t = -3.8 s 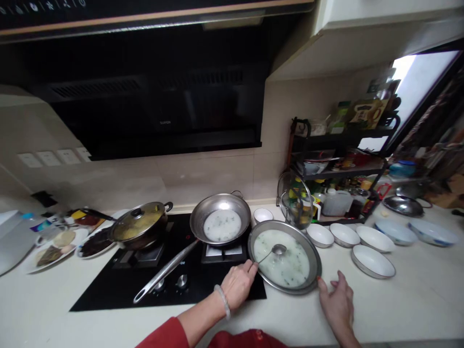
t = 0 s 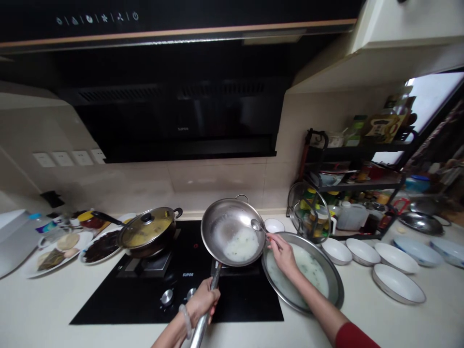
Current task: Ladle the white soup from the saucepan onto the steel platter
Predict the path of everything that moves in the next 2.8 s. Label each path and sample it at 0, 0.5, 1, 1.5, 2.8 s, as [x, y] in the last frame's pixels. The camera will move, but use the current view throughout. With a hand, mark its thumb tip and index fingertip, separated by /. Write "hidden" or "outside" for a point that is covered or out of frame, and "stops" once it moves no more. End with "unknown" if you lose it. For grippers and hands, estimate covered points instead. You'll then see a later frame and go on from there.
steel ladle with dark handle: [264, 231] [243, 219] [247, 248] [268, 245] [312, 272]
right hand: [271, 240]/[264, 234] [246, 224]/[239, 219] [261, 256]/[251, 256] [275, 249]/[270, 246] [326, 277]/[323, 274]

